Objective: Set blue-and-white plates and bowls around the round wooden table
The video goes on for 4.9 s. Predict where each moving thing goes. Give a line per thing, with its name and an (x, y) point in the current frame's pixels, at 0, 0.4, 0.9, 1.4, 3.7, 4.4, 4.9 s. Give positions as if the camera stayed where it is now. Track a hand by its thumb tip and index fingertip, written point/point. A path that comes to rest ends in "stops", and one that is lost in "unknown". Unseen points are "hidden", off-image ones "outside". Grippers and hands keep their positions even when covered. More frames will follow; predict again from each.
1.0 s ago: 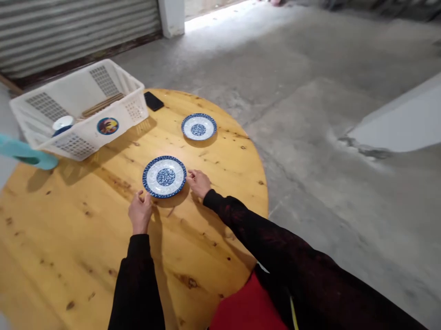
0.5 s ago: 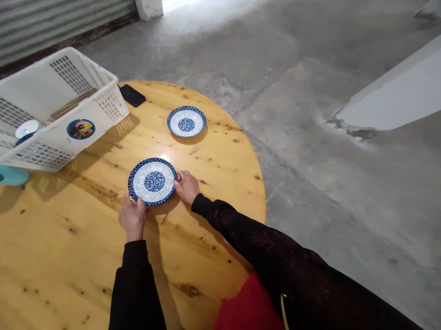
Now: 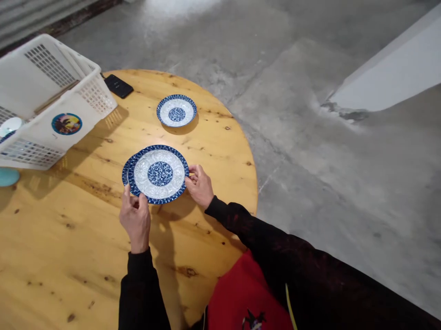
blue-and-white patterned plate: (160, 174) (201, 190) (199, 187) (197, 188) stops
left hand: (143, 195)/(130, 184) (184, 204)/(177, 193) (183, 200)/(178, 189) (182, 202)/(178, 190) (177, 219)/(170, 210) (181, 272)/(178, 256) outside/(200, 318)
right hand: (185, 178)/(186, 172) (223, 196)/(225, 191) (220, 194)/(222, 188) (218, 195)/(220, 189) (224, 204)/(226, 199) (241, 265)/(240, 256) (260, 293)/(254, 282)

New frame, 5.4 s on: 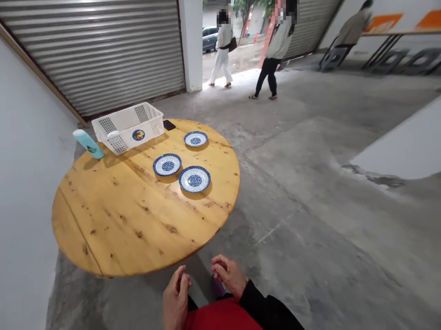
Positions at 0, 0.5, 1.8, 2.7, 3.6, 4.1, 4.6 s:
left hand: (187, 274)/(187, 268) (112, 281)/(121, 275) (144, 219)/(147, 222) (140, 212)/(144, 214) (159, 167)/(159, 166) (158, 168)/(157, 163) unknown
right hand: (214, 265)/(212, 264) (171, 251)/(173, 250) (198, 190)/(198, 189) (199, 190)/(198, 192) (180, 163)/(183, 159) (182, 163)/(183, 163) (184, 162)/(184, 162)

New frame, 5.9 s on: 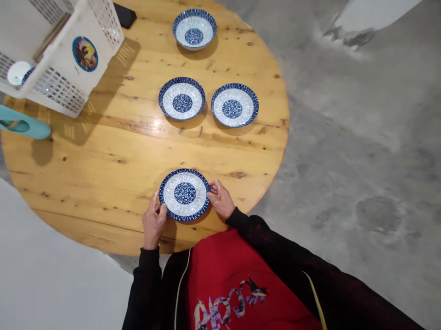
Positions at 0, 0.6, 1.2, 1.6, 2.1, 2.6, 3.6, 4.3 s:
left hand: (164, 203)/(159, 191) (164, 199)/(159, 187) (165, 197)/(159, 188) (167, 201)/(167, 209) (163, 196)/(161, 206) (162, 195)/(161, 205) (139, 214)/(144, 209) (156, 236)/(157, 229)
right hand: (207, 194)/(207, 188) (207, 191)/(207, 185) (208, 188)/(209, 183) (217, 191)/(217, 189) (207, 189)/(207, 187) (205, 189)/(205, 187) (222, 202)/(224, 201) (245, 226)/(243, 223)

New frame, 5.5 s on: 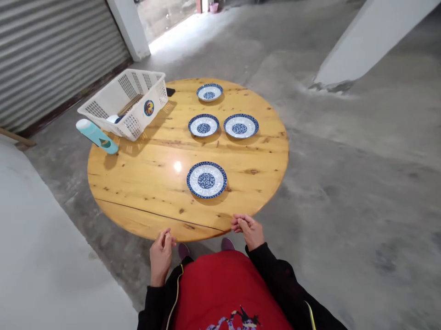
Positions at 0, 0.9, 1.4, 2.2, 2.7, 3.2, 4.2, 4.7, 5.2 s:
blue-and-white patterned plate: (203, 126) (203, 126) (183, 148) (146, 186) (147, 182) (144, 180) (140, 175) (139, 175) (138, 171)
left hand: (170, 233)/(172, 231) (140, 221)/(146, 221) (138, 213)/(144, 216) (126, 191)/(130, 197) (128, 188)/(127, 192) (126, 186)/(125, 190) (121, 180)/(123, 185) (121, 180)/(122, 185) (121, 176)/(123, 181)
right hand: (236, 218)/(235, 219) (206, 139)/(206, 142) unknown

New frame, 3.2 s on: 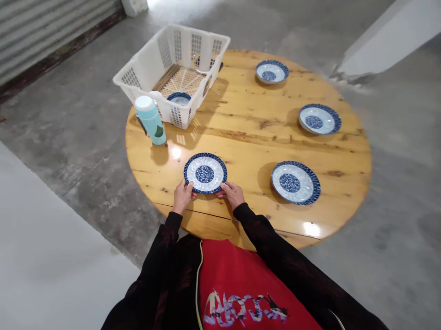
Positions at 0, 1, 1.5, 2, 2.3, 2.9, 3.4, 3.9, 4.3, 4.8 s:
blue-and-white patterned plate: (205, 173) (201, 167) (200, 168) (200, 163) (200, 164) stops
left hand: (193, 182)/(191, 188) (186, 174)/(186, 180) (184, 174)/(184, 181) (184, 170)/(185, 175) (183, 172)/(185, 177) (186, 187)/(188, 186) (192, 195)/(192, 189) (206, 205)/(199, 196) stops
right hand: (218, 183)/(220, 187) (213, 181)/(215, 188) (210, 182)/(214, 191) (210, 177)/(213, 187) (210, 179)/(212, 186) (219, 192)/(215, 192) (225, 199)/(220, 199) (280, 207)/(272, 205) (278, 210)/(271, 207) (279, 211)/(270, 209)

